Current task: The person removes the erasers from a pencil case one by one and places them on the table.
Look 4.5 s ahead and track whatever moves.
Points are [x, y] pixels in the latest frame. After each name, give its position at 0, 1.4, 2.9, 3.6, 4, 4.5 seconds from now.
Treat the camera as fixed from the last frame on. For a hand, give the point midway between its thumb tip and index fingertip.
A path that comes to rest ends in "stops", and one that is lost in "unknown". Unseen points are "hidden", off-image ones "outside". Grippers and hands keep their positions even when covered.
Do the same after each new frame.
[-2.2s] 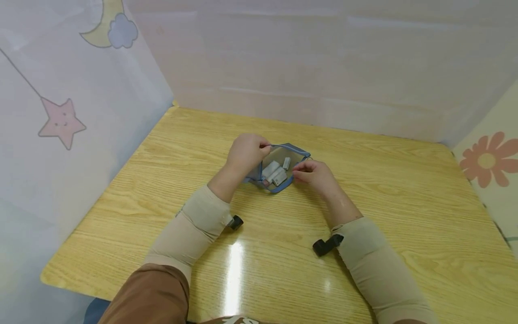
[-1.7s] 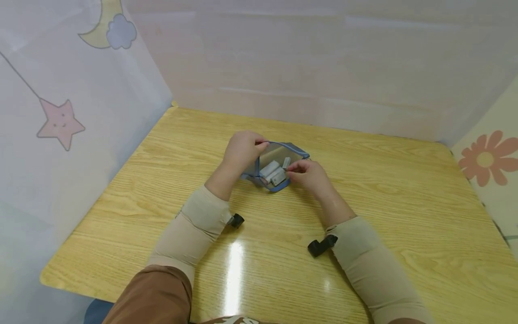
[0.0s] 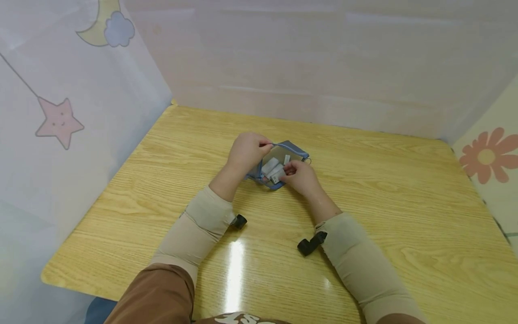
short gray-white eraser: [278, 176] [280, 178] [288, 172] [301, 168] [308, 166] [318, 165]
right hand: [287, 174] [289, 179] [297, 173] [311, 170] [318, 167] [328, 166]

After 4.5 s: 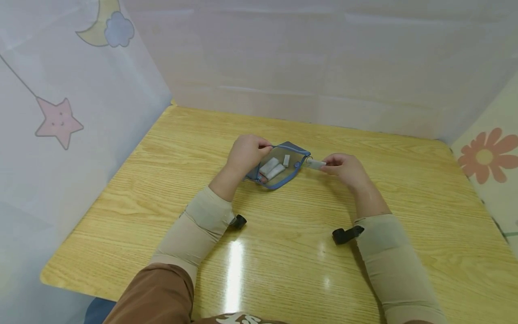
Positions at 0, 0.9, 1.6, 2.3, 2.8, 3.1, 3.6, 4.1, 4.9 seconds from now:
short gray-white eraser: [316, 165] [327, 166] stops
right hand: [327, 166] [338, 167] [340, 170] [340, 171] [342, 170] [343, 169] [343, 165] [332, 164] [311, 165]

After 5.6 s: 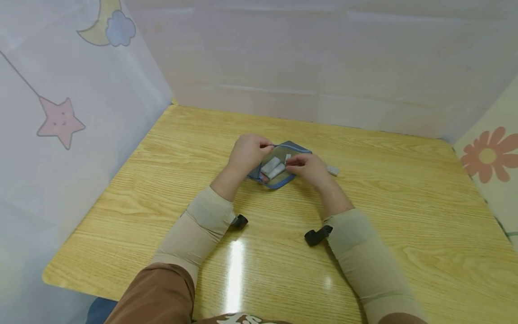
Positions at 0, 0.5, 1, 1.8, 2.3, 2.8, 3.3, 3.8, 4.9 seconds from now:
long white eraser: [271, 165] [271, 165] [271, 165] [273, 168] [271, 170] [272, 171] [274, 170] [280, 168] [304, 160]
right hand: [292, 164] [287, 163] [286, 162] [286, 166] [285, 170] [284, 171] [289, 170] [295, 169] [321, 162]

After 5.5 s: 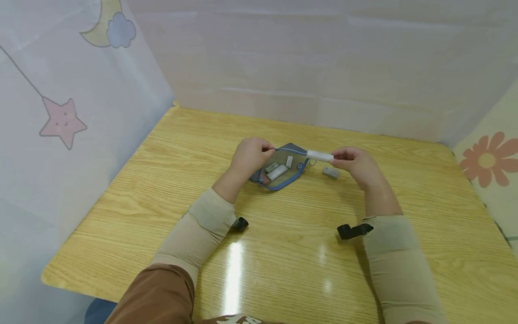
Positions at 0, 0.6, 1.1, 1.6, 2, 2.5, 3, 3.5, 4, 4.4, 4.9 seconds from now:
long white eraser: [321, 157] [335, 154] [339, 158] [338, 162] stops
right hand: [337, 157] [352, 156] [354, 161] [354, 164] [354, 165] [353, 167] [353, 168] [354, 167] [355, 162] [350, 160] [337, 158]

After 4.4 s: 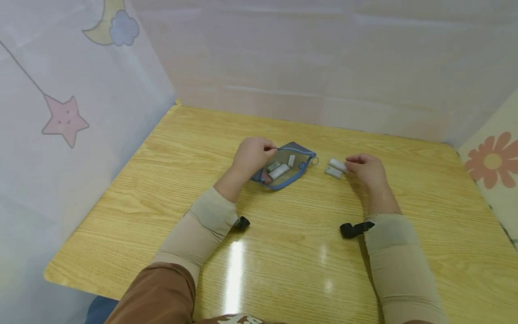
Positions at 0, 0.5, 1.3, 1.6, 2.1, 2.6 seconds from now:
right hand: [353, 160] [340, 158] [320, 159] [314, 159] [302, 162] [295, 164]

